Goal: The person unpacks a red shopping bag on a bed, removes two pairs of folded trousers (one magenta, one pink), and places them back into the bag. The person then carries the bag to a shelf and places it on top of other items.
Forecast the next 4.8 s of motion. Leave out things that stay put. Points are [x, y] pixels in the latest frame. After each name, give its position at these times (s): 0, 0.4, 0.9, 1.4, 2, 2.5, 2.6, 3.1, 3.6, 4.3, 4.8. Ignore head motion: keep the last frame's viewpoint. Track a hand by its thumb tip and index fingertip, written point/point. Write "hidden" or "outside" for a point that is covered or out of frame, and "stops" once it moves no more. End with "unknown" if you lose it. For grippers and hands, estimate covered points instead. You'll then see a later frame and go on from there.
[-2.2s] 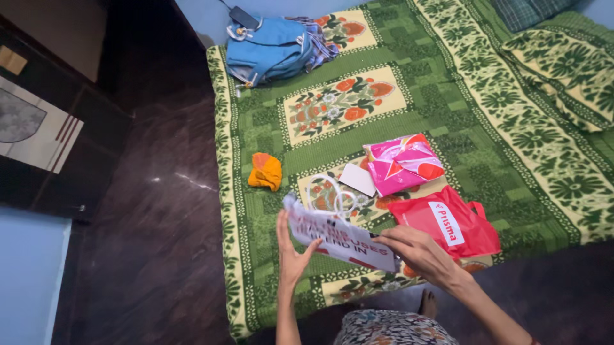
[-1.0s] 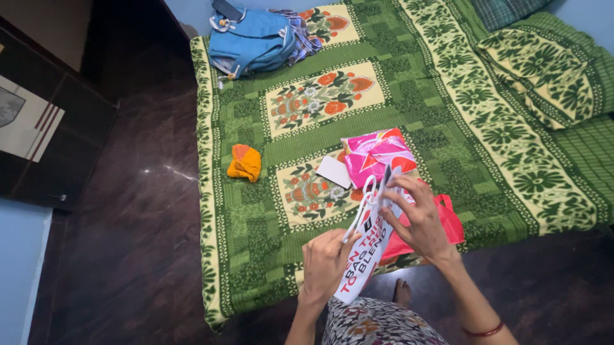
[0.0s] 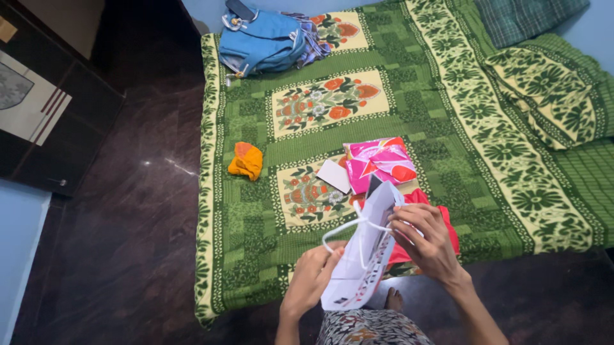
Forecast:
white and red printed shopping bag: [367, 247] [363, 222] [347, 202] [351, 210] [373, 263] [375, 220] [378, 223] [368, 205] [358, 214] [369, 249] [388, 246]
left hand: [340, 251]/[345, 245] [303, 219]/[298, 214] [289, 196]/[287, 181] [292, 206]/[294, 184] [347, 247]/[353, 242] [327, 236]/[324, 220] [324, 224]/[328, 220] [314, 213]/[307, 199] [299, 216]/[278, 199] [311, 223]/[281, 187] [338, 233]/[324, 202]
right hand: [391, 233]/[393, 221] [417, 259]/[405, 241] [424, 263]/[408, 246] [427, 262]/[404, 244] [405, 228]/[409, 219] [433, 201]/[437, 194] [431, 195]/[436, 186] [422, 219]/[439, 185] [403, 255]/[410, 205] [426, 249]/[430, 233] [446, 227]/[445, 223]

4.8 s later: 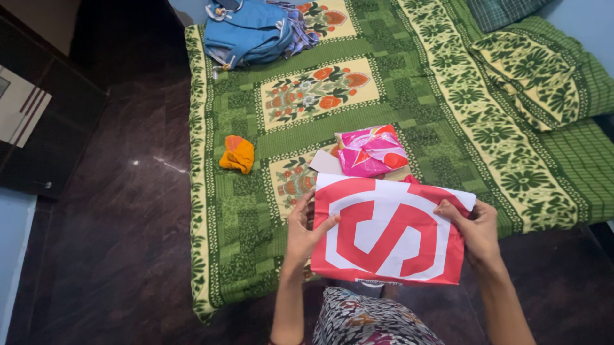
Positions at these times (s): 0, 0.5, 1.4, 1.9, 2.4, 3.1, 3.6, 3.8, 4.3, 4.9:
white and red printed shopping bag: [388, 230] [382, 222] [507, 268] outside outside outside hidden hidden hidden hidden
left hand: [338, 220]/[323, 190] [327, 211]/[316, 193] [458, 262]/[448, 236] outside outside outside outside unknown
right hand: [442, 208]/[442, 204] [429, 231]/[428, 213] [513, 332]/[525, 325] outside outside outside outside outside unknown

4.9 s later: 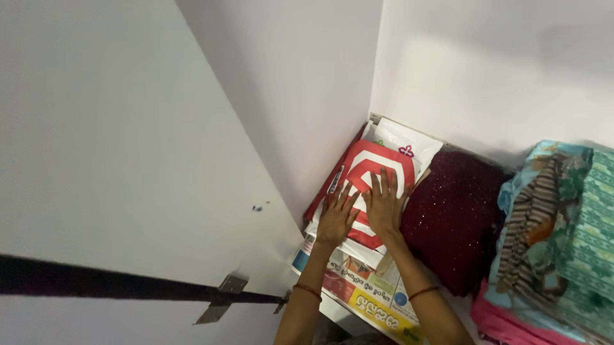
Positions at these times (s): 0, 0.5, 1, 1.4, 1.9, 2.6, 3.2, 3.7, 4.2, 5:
white and red printed shopping bag: [374, 187] [379, 182] [362, 190] [337, 215] hidden hidden hidden hidden hidden hidden
left hand: [358, 210]/[357, 191] [363, 205]/[361, 186] [368, 278]/[361, 250] outside outside outside outside outside outside unknown
right hand: [365, 191]/[373, 172] [370, 187]/[379, 169] [363, 201]/[373, 180] [312, 289]/[314, 261] outside outside outside outside outside unknown

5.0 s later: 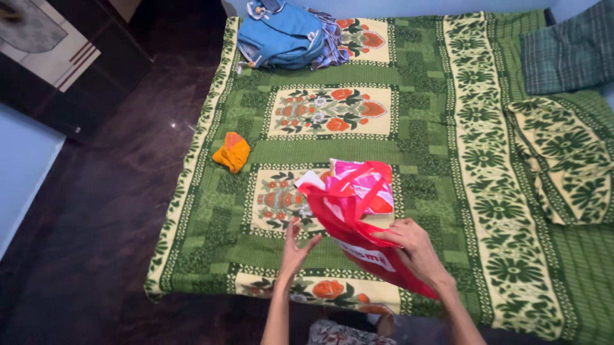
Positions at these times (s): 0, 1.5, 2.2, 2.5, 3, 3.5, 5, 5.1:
red Prisma shopping bag: [366, 240] [413, 263] [423, 271] [424, 271] [423, 273] [420, 275] [355, 272] [356, 275]
left hand: [317, 237]/[293, 216] [372, 239]/[386, 225] [376, 263]/[383, 242] [361, 253]/[358, 246] [360, 267]/[351, 246] [362, 261]/[348, 244] [356, 249]/[349, 258] [344, 247]/[337, 258]
right hand: [395, 247]/[379, 234] [474, 283]/[462, 270] [481, 288]/[462, 276] [483, 287]/[468, 277] [486, 288]/[469, 277] [490, 290]/[468, 277] [419, 260]/[426, 234] [416, 261]/[417, 245]

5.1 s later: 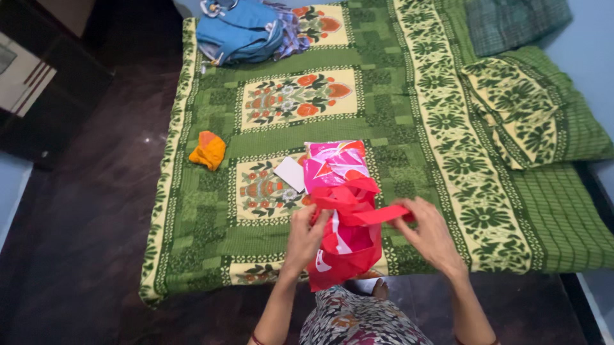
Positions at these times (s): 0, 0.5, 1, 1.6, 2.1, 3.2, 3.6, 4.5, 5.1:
red Prisma shopping bag: [343, 238] [353, 229] [332, 226] [309, 229] [322, 244] [378, 240] [352, 227] [339, 264] [403, 195]
folded magenta and pink trousers: [356, 238] [346, 235] [343, 231] hidden hidden hidden [446, 211] [412, 173] [336, 245]
left hand: [329, 208]/[324, 219] [297, 204]/[294, 222] [312, 206]/[307, 215] [347, 237]/[346, 231] [351, 241]/[350, 236] [300, 220]/[311, 228] [273, 221]/[285, 228] [321, 245]/[333, 226] [348, 245]/[354, 224]
right hand: [395, 216]/[396, 202] [485, 303]/[477, 276] [453, 248]/[441, 235] [346, 233]/[341, 236] [349, 249]/[346, 250] [422, 241]/[412, 225] [432, 231]/[424, 220] [411, 208]/[417, 186] [359, 309]/[333, 282]

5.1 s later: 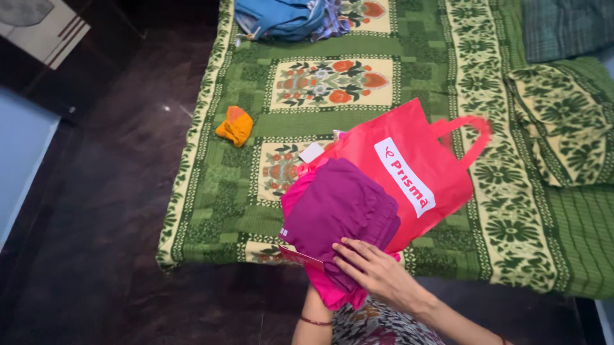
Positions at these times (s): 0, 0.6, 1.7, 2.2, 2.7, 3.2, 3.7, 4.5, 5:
red Prisma shopping bag: [403, 172] [369, 158] [312, 200] [353, 161] [368, 126] [317, 127] [316, 117] stops
folded magenta and pink trousers: [338, 222] [350, 234] [402, 202] [426, 185] [410, 162] [369, 104] [324, 85] [319, 94] [320, 96]
left hand: [349, 224]/[355, 204] [358, 232]/[367, 214] [311, 201]/[313, 190] [333, 152]/[339, 140] [357, 116]/[370, 110] [306, 94]/[319, 84] [297, 70]/[301, 67] [295, 95]/[307, 80] [290, 85]/[305, 80]
right hand: [362, 280]/[337, 256] [360, 222]/[354, 165] [400, 208]/[416, 186] [423, 189]/[450, 178] [408, 165]/[436, 161] [367, 106]/[387, 99] [339, 84]/[347, 82] [325, 99]/[343, 101] [333, 110]/[348, 109]

